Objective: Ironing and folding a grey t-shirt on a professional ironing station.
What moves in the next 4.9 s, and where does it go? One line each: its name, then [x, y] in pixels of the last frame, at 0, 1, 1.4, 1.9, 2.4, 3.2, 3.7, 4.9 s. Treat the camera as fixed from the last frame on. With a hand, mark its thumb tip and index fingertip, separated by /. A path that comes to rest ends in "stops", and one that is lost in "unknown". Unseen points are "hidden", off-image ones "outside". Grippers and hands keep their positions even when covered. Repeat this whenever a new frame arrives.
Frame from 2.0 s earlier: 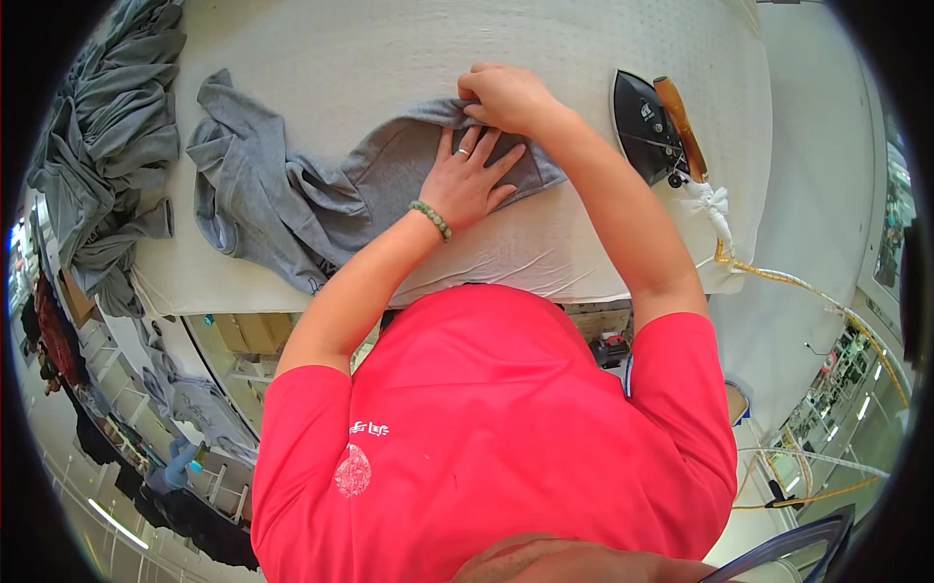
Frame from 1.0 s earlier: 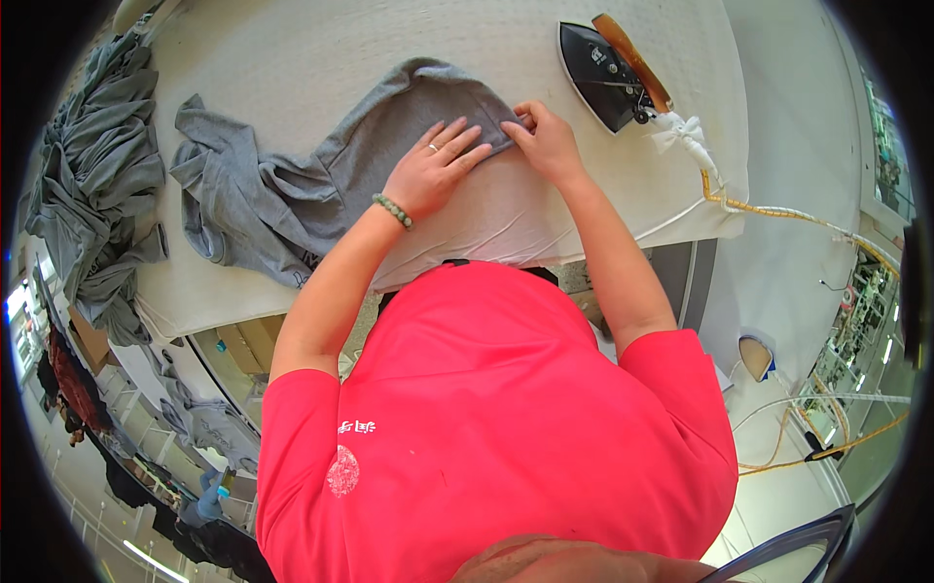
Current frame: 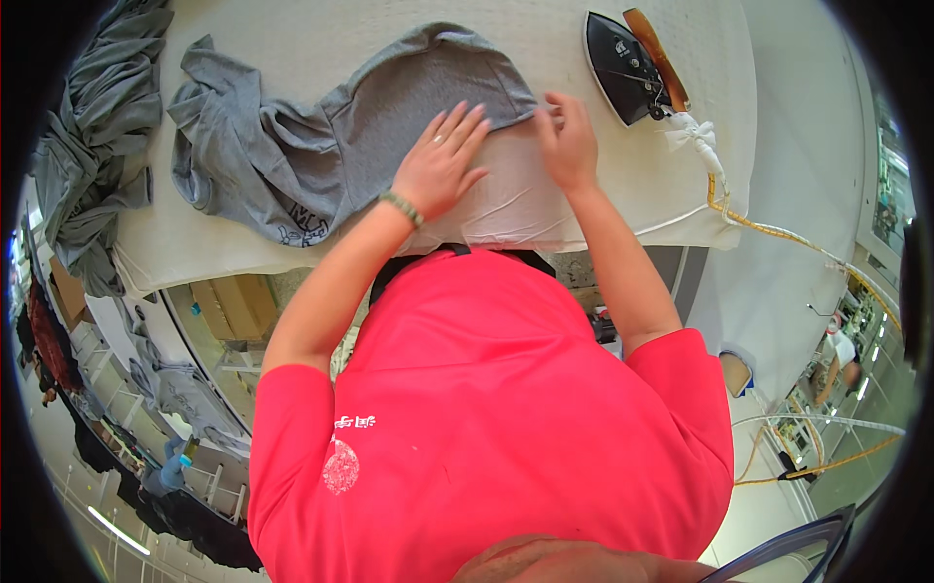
grey hooded long-sleeve shirt: [314, 143] [325, 139] [325, 139] [325, 139] [321, 168] [320, 157] [298, 149] [259, 149]
black steam iron with wooden handle: [632, 67] [593, 145] [550, 136] [404, 192] [517, 137] [443, 83] [612, 165] [363, 64]
left hand: [482, 168]/[480, 116] [446, 198]/[432, 155] [494, 186]/[488, 139] [331, 207]/[320, 179] [348, 99]/[335, 97] [321, 96]/[313, 104] [468, 157]/[485, 131] [262, 241]/[266, 224]
right hand: [520, 117]/[532, 99] [608, 140]/[622, 122] [561, 125]/[573, 105] [415, 203]/[423, 182] [510, 124]/[543, 129] [443, 70]/[477, 70] [626, 154]/[639, 166] [359, 49]/[380, 42]

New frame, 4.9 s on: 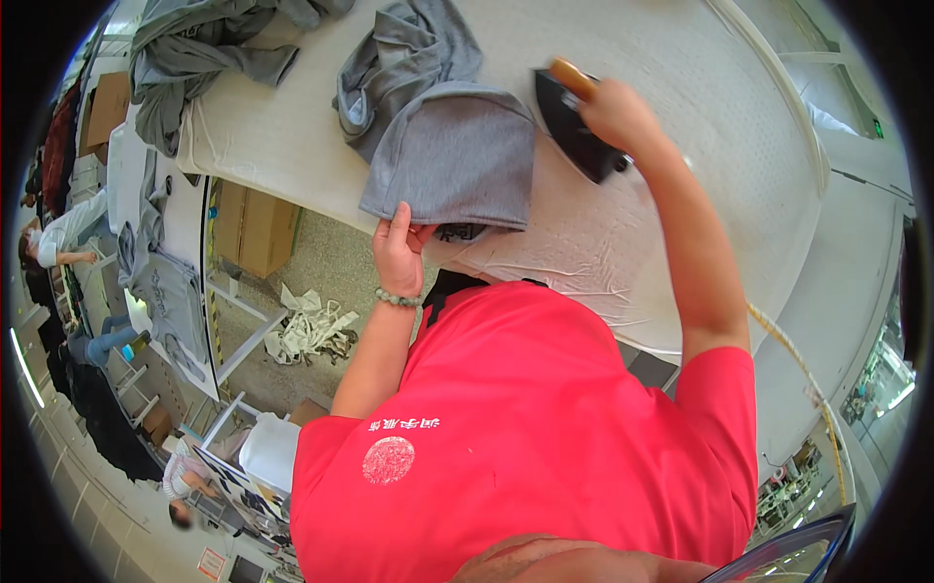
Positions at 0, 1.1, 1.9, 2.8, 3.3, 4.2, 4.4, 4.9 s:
grey hooded long-sleeve shirt: [430, 117] [504, 146] [515, 197] [490, 121] [500, 108] [497, 125] stops
black steam iron with wooden handle: [578, 120] [734, 275] stops
right hand: [583, 106]/[594, 108] [722, 186]/[719, 176] [612, 238]/[621, 231] [673, 260]/[687, 254] [666, 286]/[657, 287] [706, 279]/[700, 256] [678, 287]/[674, 265] [591, 267]/[608, 236]

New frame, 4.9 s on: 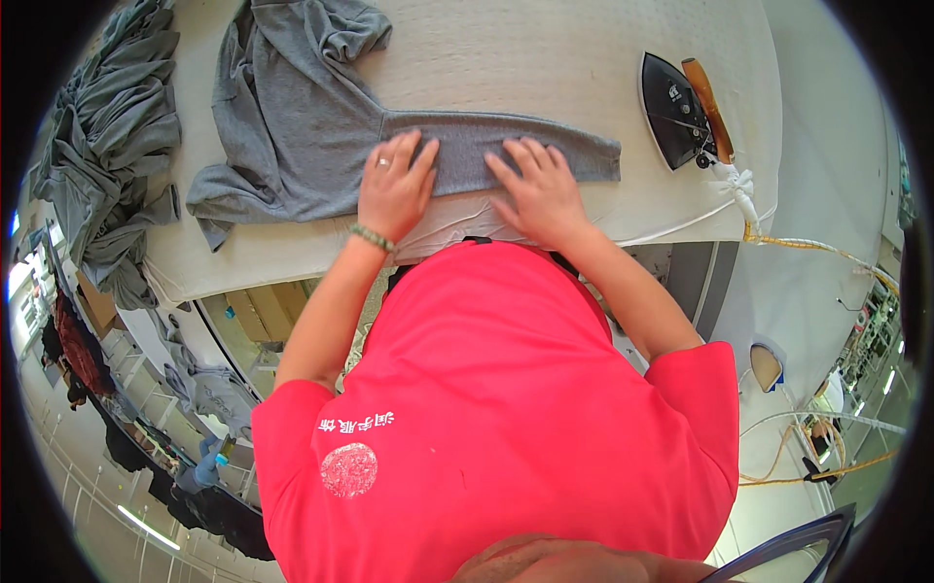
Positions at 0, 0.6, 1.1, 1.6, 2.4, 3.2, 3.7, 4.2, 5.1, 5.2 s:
grey hooded long-sleeve shirt: [314, 138] [319, 130] [343, 132] [337, 137] [334, 122] [328, 121] [328, 151] stops
black steam iron with wooden handle: [680, 111] [680, 111] [680, 111] [680, 111] [680, 111] [680, 111] [680, 111] [663, 137] [618, 133] [595, 127]
left hand: [429, 167]/[432, 138] [443, 150]/[435, 113] [540, 157]/[549, 127] [570, 163]/[577, 129] [579, 162]/[599, 133] [576, 159]/[600, 132] [600, 167]/[602, 125] [601, 167]/[601, 123] [513, 137]/[506, 110] [478, 135]/[467, 108]
right hand: [502, 195]/[495, 155] [518, 157]/[521, 121] [605, 151]/[611, 142] [596, 154]/[589, 131] [605, 164]/[607, 155] [604, 171]/[605, 162] [658, 151]/[660, 138] [677, 132]/[682, 118] [634, 129]/[634, 112] [610, 123]/[612, 109]

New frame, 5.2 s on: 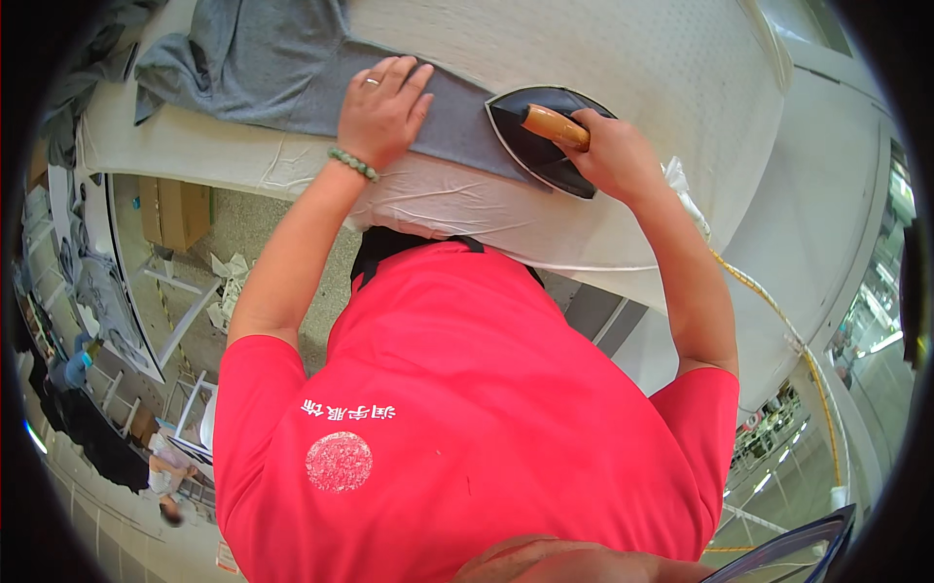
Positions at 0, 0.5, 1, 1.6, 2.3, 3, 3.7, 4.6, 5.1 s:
grey hooded long-sleeve shirt: [277, 61] [277, 61] [277, 61] [294, 48] [402, 139] [341, 67] [225, 70] [266, 89] [206, 79]
black steam iron with wooden handle: [550, 136] [405, 53] [377, 59] [583, 146] [672, 164] stops
left hand: [427, 95]/[431, 65] [355, 117]/[346, 82] [247, 138]/[243, 126] [201, 91]/[215, 87] [134, 237]/[153, 175] [116, 52]/[153, 23] outside/[151, 5] [327, 41]/[322, 42] [116, 100]/[111, 91]
right hand: [567, 137]/[576, 126] [423, 44]/[440, 34] [381, 69]/[406, 37] [595, 142]/[614, 141] [625, 74]/[595, 70] [597, 151]/[609, 138] [575, 205]/[589, 196] [541, 184]/[541, 190] [546, 123]/[568, 74]

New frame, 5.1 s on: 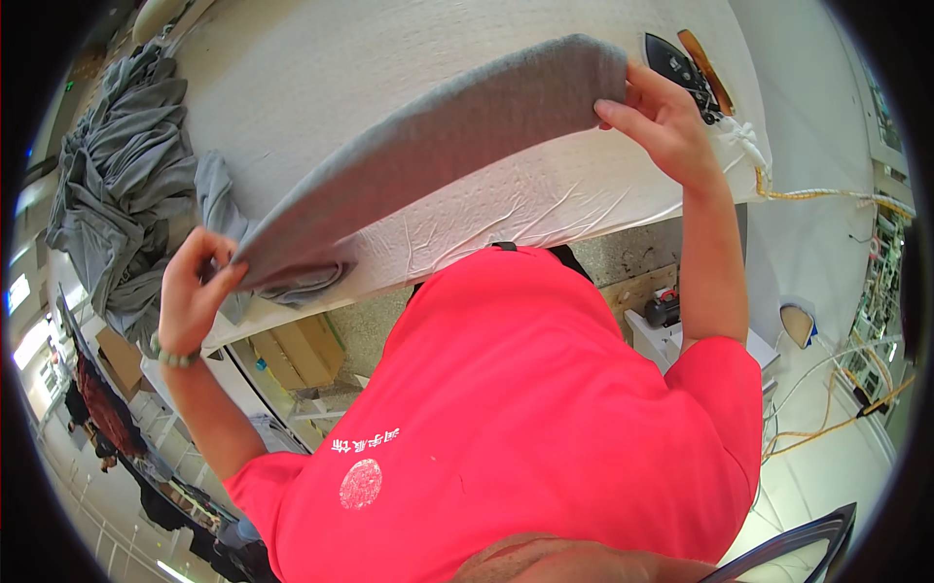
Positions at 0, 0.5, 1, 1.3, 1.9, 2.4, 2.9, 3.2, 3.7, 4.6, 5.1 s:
grey hooded long-sleeve shirt: [328, 211] [343, 213] [337, 175] [340, 196] [336, 195] [336, 191] [347, 185] [349, 187] stops
black steam iron with wooden handle: [686, 76] [686, 76] [686, 76] [686, 76] [686, 76] [686, 76] [686, 76] [686, 76] [678, 78] [529, 141] [624, 140]
left hand: [233, 268]/[223, 263] [325, 163]/[306, 155] [423, 176]/[426, 158] [444, 207]/[443, 184] [425, 217]/[426, 192] [434, 182]/[432, 155] [477, 162]/[483, 124] [532, 154]/[539, 114] [592, 165]/[594, 143] [611, 189]/[605, 162] [581, 180]/[577, 161]
right hand: [604, 112]/[589, 70] [610, 165]/[605, 136] [591, 147]/[597, 128] [518, 194]/[512, 168] [456, 176]/[445, 153] [449, 166]/[439, 135] [602, 131]/[612, 122] [597, 143]/[596, 122] [692, 78]/[698, 57] [533, 132]/[535, 115] [627, 130]/[632, 114]

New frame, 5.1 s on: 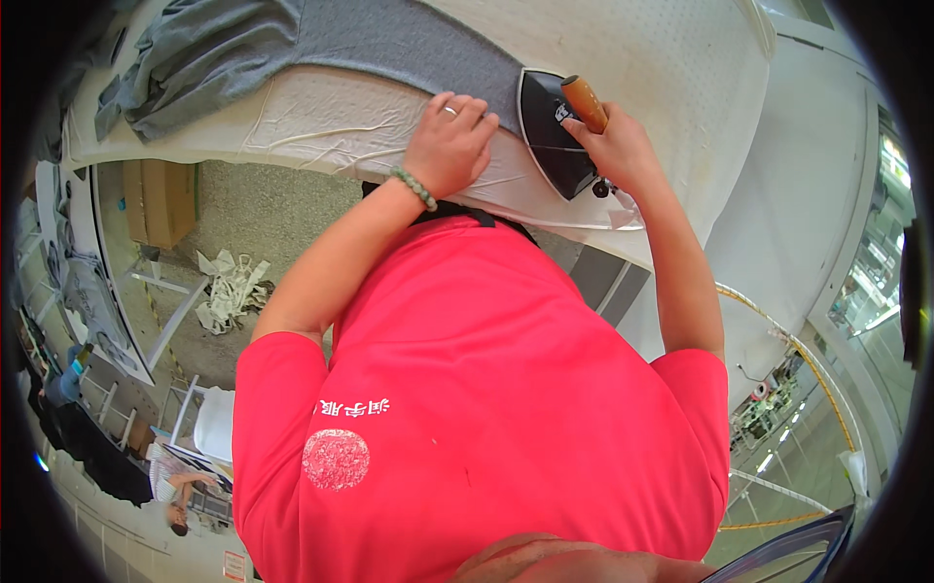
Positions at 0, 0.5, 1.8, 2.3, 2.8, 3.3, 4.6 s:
grey hooded long-sleeve shirt: [263, 44] [263, 44] [263, 44] [263, 44] [263, 44] [238, 46] [365, 62]
black steam iron with wooden handle: [562, 130] [522, 142] [444, 71] [651, 114] [664, 89] stops
left hand: [486, 140]/[494, 117] [419, 104]/[425, 88] unknown
right hand: [572, 121]/[590, 114] [531, 141]/[551, 127] [459, 75]/[490, 73] [666, 103]/[672, 117] outside outside [496, 163]/[502, 168]

